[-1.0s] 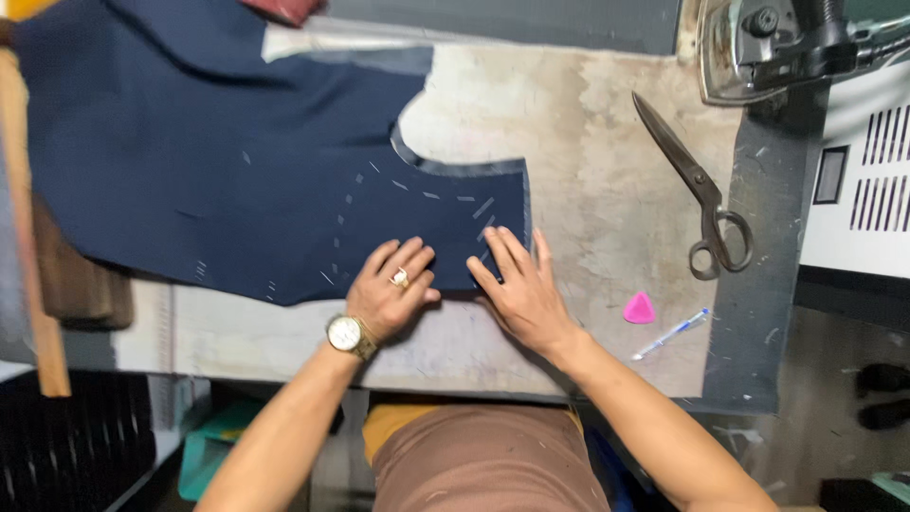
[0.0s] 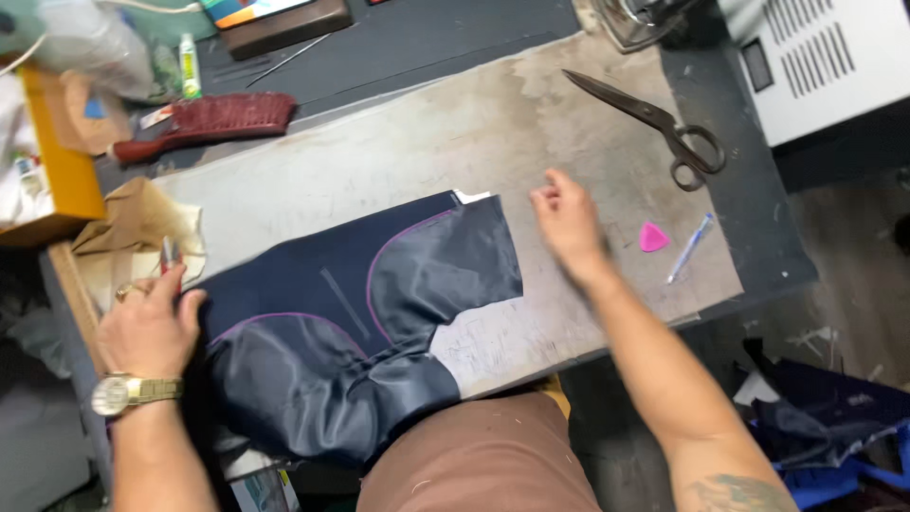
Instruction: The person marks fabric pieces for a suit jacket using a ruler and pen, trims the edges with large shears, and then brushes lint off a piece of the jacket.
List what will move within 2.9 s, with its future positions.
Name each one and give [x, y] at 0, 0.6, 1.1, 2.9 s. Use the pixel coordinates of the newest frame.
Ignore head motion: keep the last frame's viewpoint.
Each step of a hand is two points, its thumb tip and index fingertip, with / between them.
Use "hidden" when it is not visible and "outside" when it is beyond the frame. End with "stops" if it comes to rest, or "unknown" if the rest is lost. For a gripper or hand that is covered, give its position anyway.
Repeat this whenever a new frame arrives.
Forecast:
navy jacket panel with satin lining: [348, 324] [313, 322] [308, 323] [317, 336]
left hand: [201, 294]/[182, 268] [430, 247]/[433, 233] [469, 237]/[458, 245] [465, 241]/[446, 262]
right hand: [534, 194]/[541, 175] [514, 237]/[540, 217] [514, 246]/[521, 237] [670, 2]/outside

